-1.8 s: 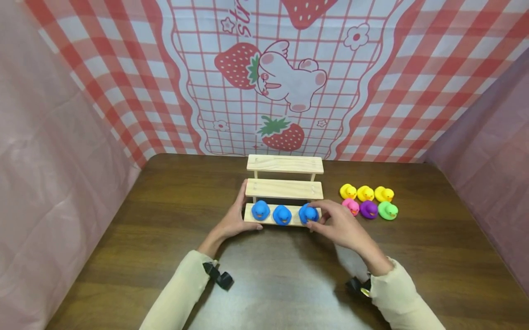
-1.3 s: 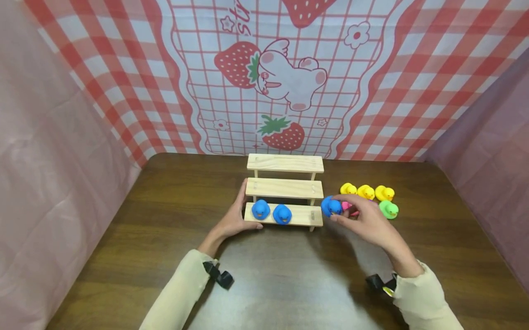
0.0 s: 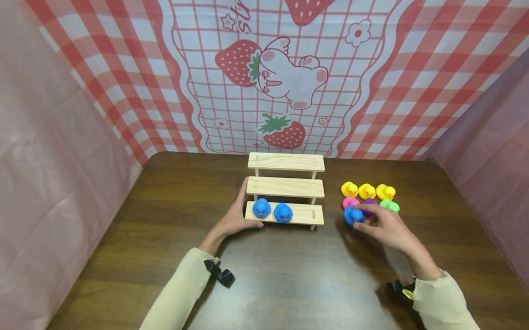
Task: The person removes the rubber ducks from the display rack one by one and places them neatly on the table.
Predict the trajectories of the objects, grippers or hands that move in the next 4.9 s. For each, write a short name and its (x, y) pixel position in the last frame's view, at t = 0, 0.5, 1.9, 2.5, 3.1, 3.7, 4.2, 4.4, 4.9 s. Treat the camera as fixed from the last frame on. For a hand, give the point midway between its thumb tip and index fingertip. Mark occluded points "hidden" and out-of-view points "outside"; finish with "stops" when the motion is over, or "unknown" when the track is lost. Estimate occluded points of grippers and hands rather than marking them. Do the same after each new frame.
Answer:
right hand: (357, 215) (357, 220) (359, 225) (367, 211) (338, 197) (306, 197) (294, 205) (291, 208) (287, 213)

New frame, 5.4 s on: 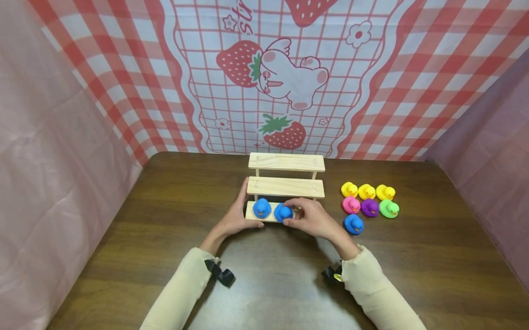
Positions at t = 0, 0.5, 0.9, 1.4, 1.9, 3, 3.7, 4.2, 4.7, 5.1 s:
blue rubber duck: (283, 214) (284, 213) (288, 211) (300, 208) (318, 204) (358, 205) (374, 216) (377, 225) stops
right hand: (288, 214) (289, 213) (293, 211) (305, 209) (324, 206) (365, 206) (379, 216) (381, 224) stops

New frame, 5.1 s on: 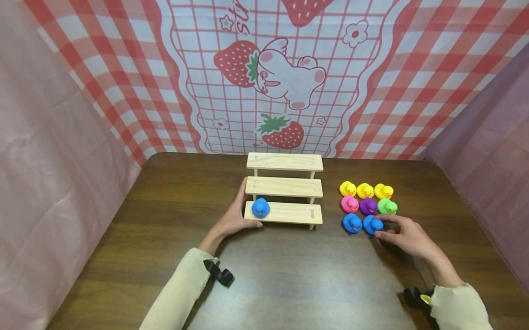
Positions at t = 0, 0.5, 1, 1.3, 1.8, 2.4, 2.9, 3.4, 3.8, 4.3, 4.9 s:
right hand: (377, 225) (380, 221) (364, 203) (343, 199) (311, 195) (284, 198) (274, 201) (269, 206) (266, 209) stops

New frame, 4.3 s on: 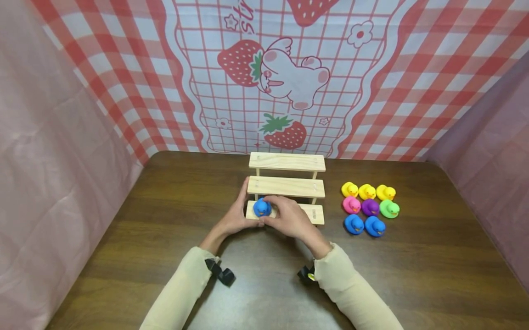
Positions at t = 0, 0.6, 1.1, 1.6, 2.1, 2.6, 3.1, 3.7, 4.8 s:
blue rubber duck: (262, 208) (263, 208) (263, 207) (270, 207) (285, 207) (302, 205) (317, 203) (340, 201) (383, 204)
right hand: (265, 208) (265, 207) (266, 207) (274, 208) (290, 207) (308, 205) (323, 203) (348, 202) (389, 204)

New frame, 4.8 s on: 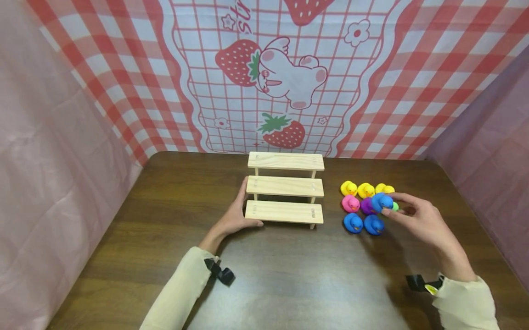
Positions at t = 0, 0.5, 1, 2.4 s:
blue rubber duck: (382, 203) (395, 210) (399, 221) (396, 226)
right hand: (388, 203) (399, 209) (404, 220) (400, 226)

